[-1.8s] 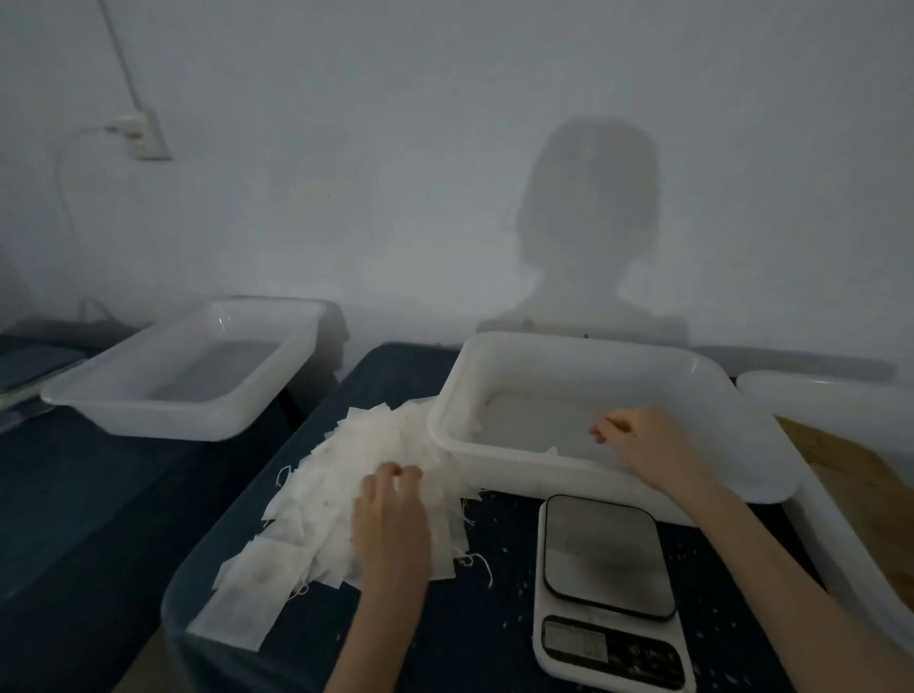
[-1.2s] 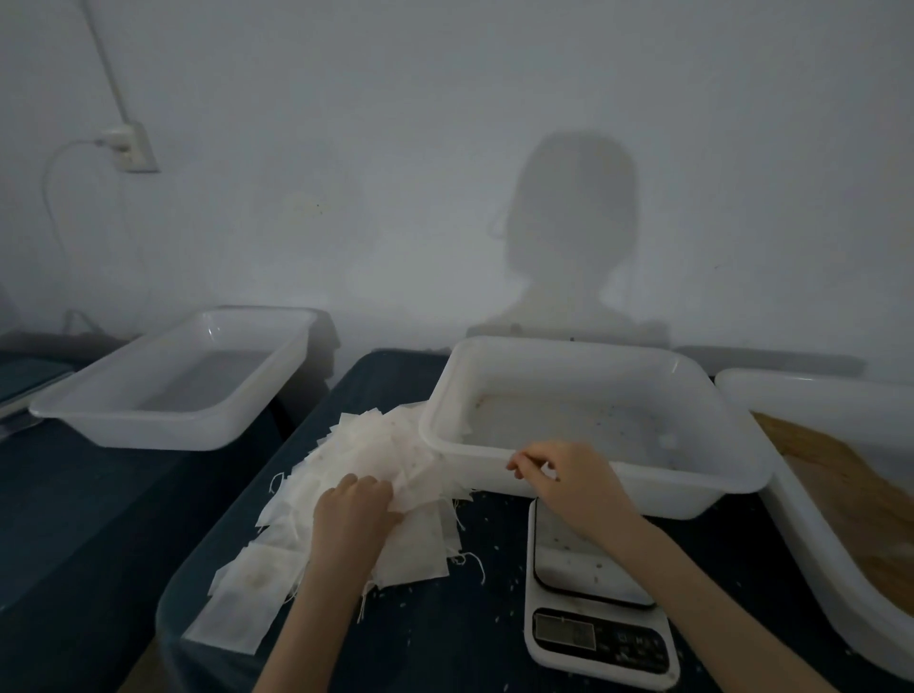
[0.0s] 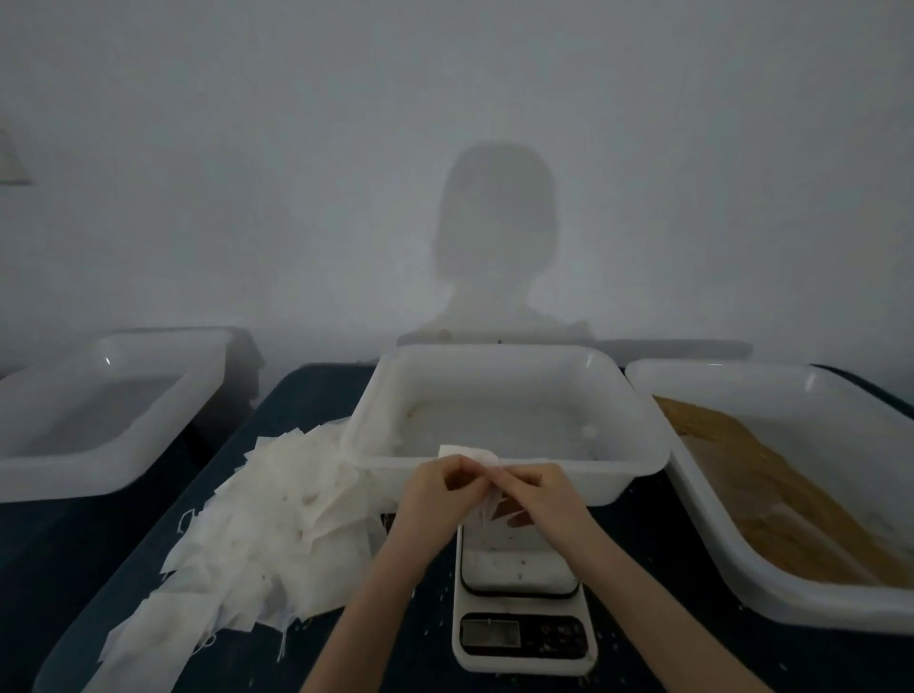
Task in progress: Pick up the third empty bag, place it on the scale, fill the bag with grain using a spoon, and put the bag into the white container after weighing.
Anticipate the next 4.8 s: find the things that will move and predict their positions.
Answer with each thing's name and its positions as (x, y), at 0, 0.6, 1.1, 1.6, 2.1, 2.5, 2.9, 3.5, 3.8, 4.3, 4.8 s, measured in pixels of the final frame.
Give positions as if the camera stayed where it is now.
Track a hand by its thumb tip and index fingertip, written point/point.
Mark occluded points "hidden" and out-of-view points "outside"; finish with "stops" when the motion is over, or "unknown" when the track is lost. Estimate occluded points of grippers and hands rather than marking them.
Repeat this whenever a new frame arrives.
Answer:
white drawstring filter bag: (474, 479) (542, 471) (564, 483) (603, 475) (644, 491) (633, 485) (636, 487) (625, 485) (607, 469) (572, 456) (557, 450)
clear plastic scoop: (750, 500) (750, 500) (750, 500) (751, 492) (752, 485) (819, 493) (795, 500) (784, 459) (740, 438) (665, 456) (629, 453)
left hand: (494, 472)/(498, 480) (532, 442)/(531, 449) (591, 531)/(582, 434) (608, 484)/(589, 477) (647, 496)/(631, 490) (640, 496)/(622, 491) (645, 499)/(629, 494) (632, 496)/(618, 489) (613, 480)/(607, 475) (589, 470)/(585, 438) (594, 473)/(576, 429)
right hand: (483, 465)/(472, 478) (554, 474)/(526, 474) (575, 477)/(586, 501) (676, 443)/(668, 441) (777, 533)/(776, 510) (901, 477)/(834, 449) (852, 493)/(803, 480) (850, 475)/(820, 453) (798, 455)/(771, 428) (719, 454)/(686, 428) (681, 445)/(649, 421)

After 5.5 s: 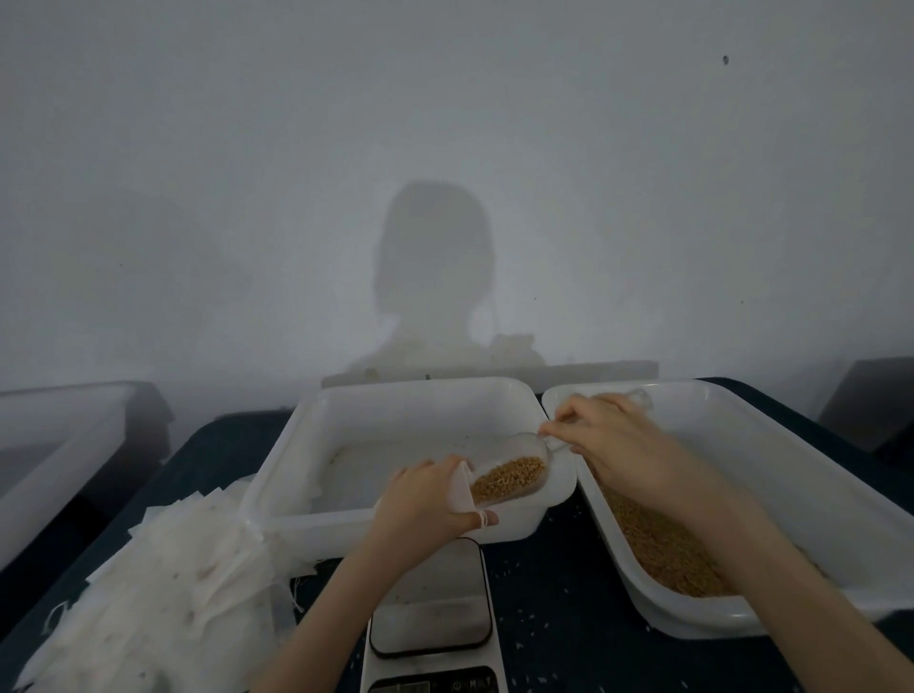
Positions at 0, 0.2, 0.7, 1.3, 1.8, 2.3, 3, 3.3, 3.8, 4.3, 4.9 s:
white drawstring filter bag: (463, 490) (470, 482) (473, 472) (458, 533) (426, 582) (427, 581) (427, 581) (427, 581) (427, 583) (428, 551) (442, 474)
clear plastic scoop: (517, 469) (515, 444) (505, 421) (640, 450) (617, 481) (623, 498) stops
left hand: (499, 508)/(473, 460) (509, 490)/(479, 458) (508, 475)/(474, 461) (458, 531)/(478, 528) (437, 587)/(445, 581) (357, 574)/(370, 572) (345, 579)/(358, 576) stops
right hand: (583, 433)/(529, 412) (576, 392)/(520, 382) (559, 366)/(522, 376) (681, 478)/(678, 475) (630, 488)/(652, 500) (497, 534)/(508, 566) (511, 548)/(513, 578) (513, 547)/(512, 576) (418, 613)/(404, 579) (417, 526)/(414, 530) (449, 454)/(450, 458)

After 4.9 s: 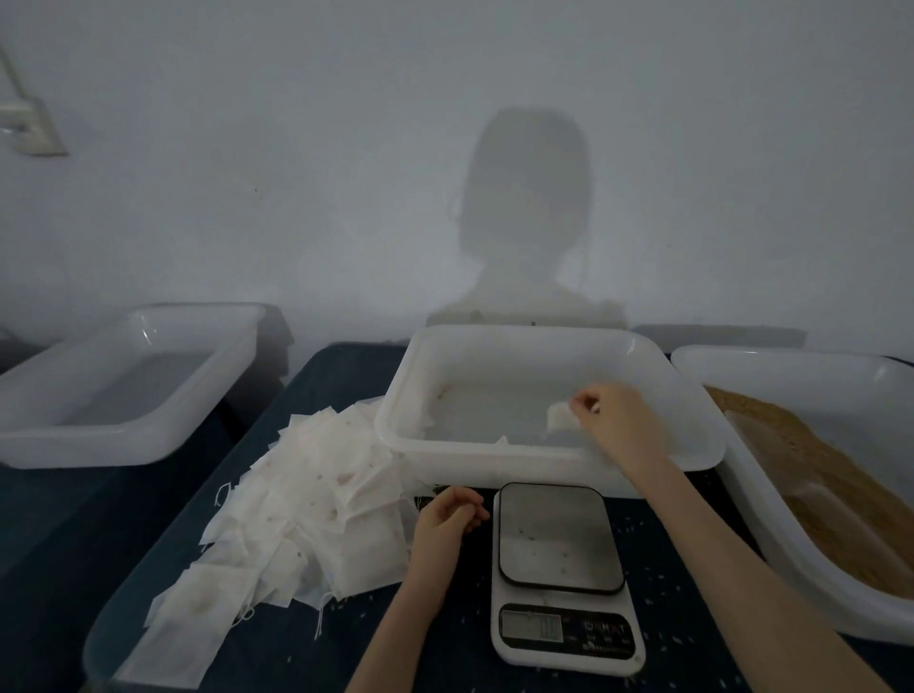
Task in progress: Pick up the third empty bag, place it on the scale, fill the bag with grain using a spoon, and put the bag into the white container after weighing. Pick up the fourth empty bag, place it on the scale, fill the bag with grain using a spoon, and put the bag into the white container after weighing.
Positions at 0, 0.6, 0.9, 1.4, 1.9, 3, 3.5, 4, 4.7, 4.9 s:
white drawstring filter bag: (566, 420) (566, 439) stops
white drawstring filter bag: hidden hidden hidden (391, 514) (388, 513) (470, 495) (509, 461) (535, 449) (551, 438) (562, 460)
left hand: (468, 511)/(485, 508) (475, 513)/(494, 517) (436, 508)/(430, 502) (438, 560)/(439, 532) (403, 542)/(399, 537) (432, 467)/(450, 458) (477, 466)/(490, 455) (555, 465)/(581, 463) (555, 454)/(556, 448) (563, 460)/(572, 456)
right hand: (577, 401)/(575, 405) (581, 422)/(586, 445) (557, 454)/(557, 468) (539, 494)/(533, 504) (525, 513)/(523, 525) (508, 475)/(502, 488) (551, 465)/(552, 455) (552, 445)/(529, 465) (557, 475)/(566, 472) (565, 468)/(556, 462)

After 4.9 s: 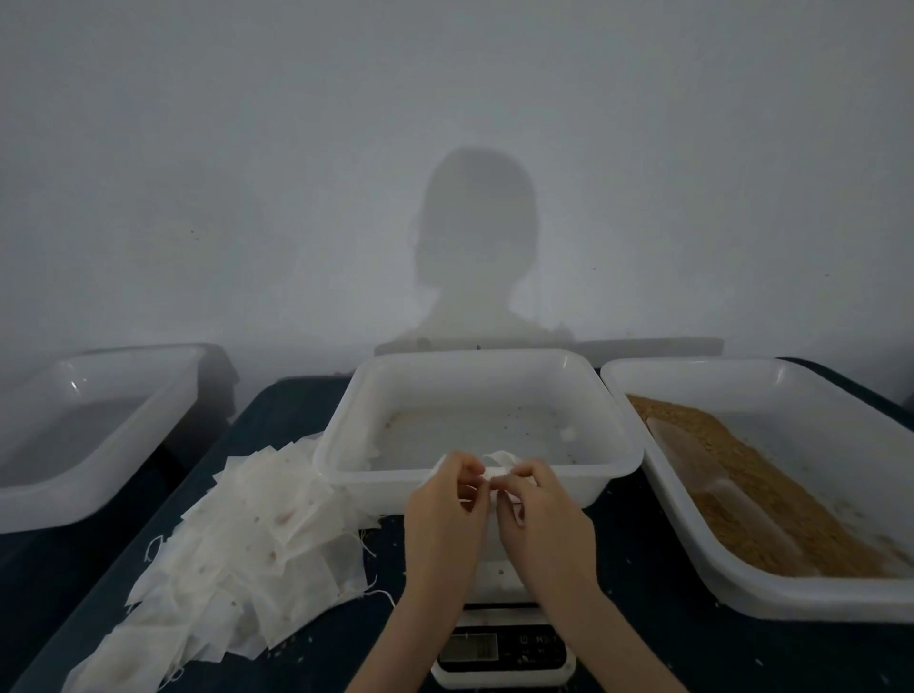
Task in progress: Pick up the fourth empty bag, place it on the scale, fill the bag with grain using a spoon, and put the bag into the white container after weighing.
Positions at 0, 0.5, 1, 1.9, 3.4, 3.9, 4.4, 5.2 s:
white drawstring filter bag: (488, 480) (507, 491) (503, 487) (534, 493) (599, 523) (596, 523) (596, 526) (492, 481)
clear plastic scoop: (700, 469) (700, 469) (700, 469) hidden (734, 467) (742, 445) (734, 442) (590, 493)
left hand: (490, 480)/(492, 476) (511, 492)/(511, 466) (516, 486)/(517, 462) (554, 518)/(539, 495) (615, 540)/(603, 533) (616, 541)/(596, 529) (616, 548)/(592, 536) (521, 504)/(499, 464)
right hand: (493, 488)/(485, 483) (516, 496)/(515, 521) (502, 502)/(514, 522) (645, 442)/(634, 448) (771, 507)/(775, 498) (776, 482)/(786, 478) (764, 481)/(771, 466) (662, 501)/(636, 496)

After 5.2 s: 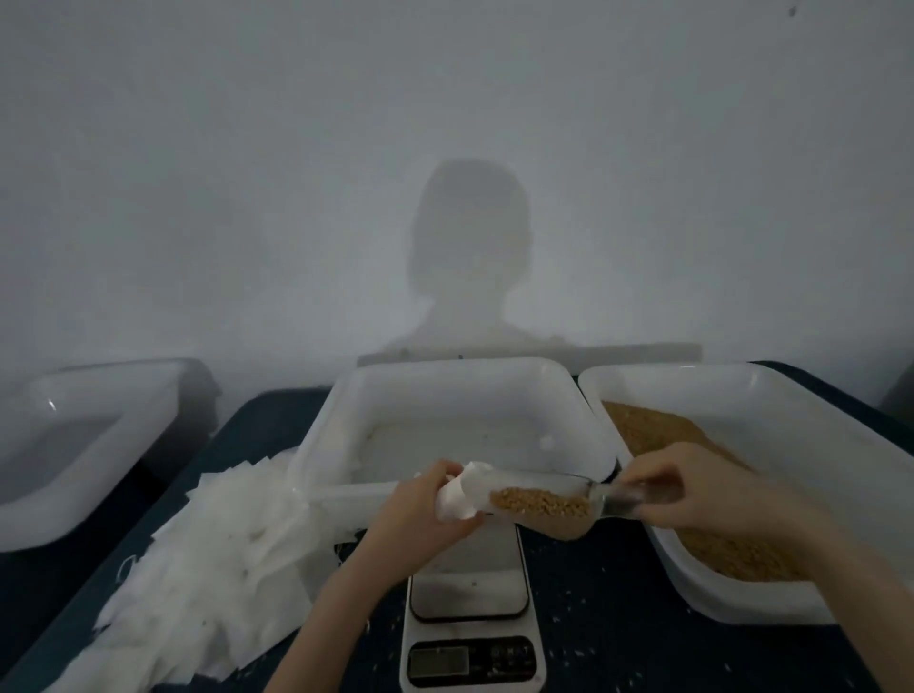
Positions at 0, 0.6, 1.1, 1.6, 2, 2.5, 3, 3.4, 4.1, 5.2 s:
white drawstring filter bag: (463, 493) (464, 513) (473, 515) (476, 513) (477, 516) (469, 512) (472, 513) (475, 516) (476, 498) (465, 542)
clear plastic scoop: (554, 503) (523, 501) (517, 484) (522, 474) (522, 479) (524, 478) (531, 479) (526, 474) (549, 460) (653, 459)
left hand: (490, 515)/(470, 475) (498, 544)/(477, 492) (513, 530)/(492, 505) (519, 522)/(498, 488) (519, 526)/(499, 502) (507, 519)/(500, 487) (511, 521)/(504, 492) (515, 520)/(493, 505) (512, 492)/(499, 490) (455, 517)/(462, 514)
right hand: (626, 510)/(600, 505) (597, 503)/(565, 492) (544, 444)/(530, 415) (545, 428)/(528, 403) (546, 429)/(533, 412) (565, 434)/(544, 405) (574, 440)/(555, 411) (561, 423)/(543, 403) (607, 454)/(596, 445) (666, 458)/(683, 472)

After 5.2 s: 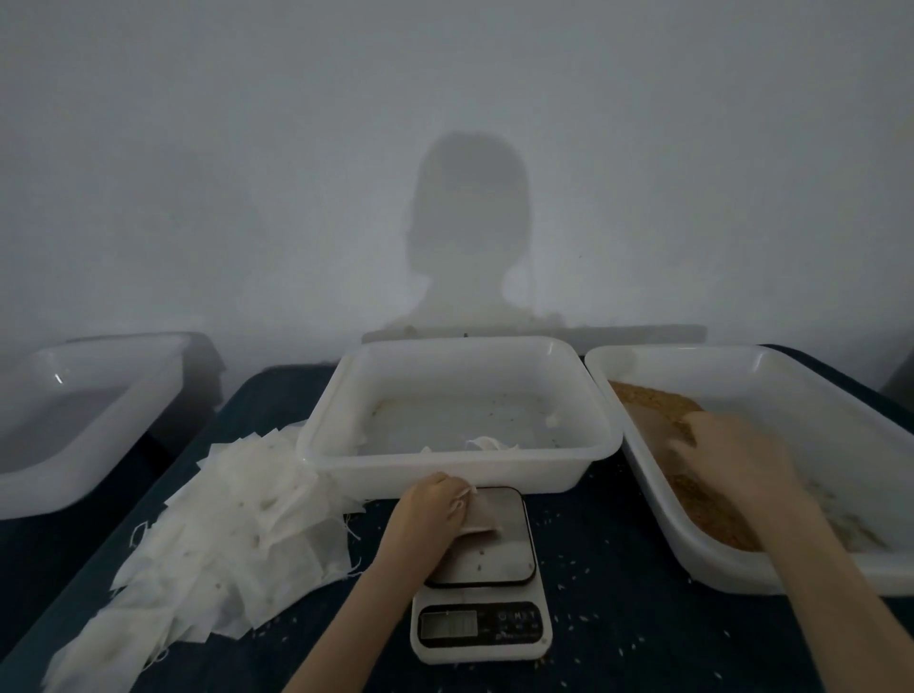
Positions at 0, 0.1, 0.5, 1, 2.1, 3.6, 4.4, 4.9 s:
white drawstring filter bag: (473, 513) (472, 515) (454, 517) (454, 517) (418, 518) (680, 451) (688, 456) (674, 443)
clear plastic scoop: (661, 434) (667, 440) (693, 468) stops
left hand: (463, 488)/(470, 486) (461, 495)/(466, 482) (379, 498)/(395, 491) (364, 511)/(384, 520) (364, 513)/(383, 526) (668, 457)/(640, 453) (659, 442)/(646, 430) (655, 449)/(641, 444)
right hand: (673, 434)/(689, 449) (621, 417)/(620, 425) (547, 489)/(539, 501) (565, 493)/(551, 499) (414, 491)/(429, 501) (725, 420)/(706, 421) (707, 430)/(689, 435) (706, 421)/(685, 429)

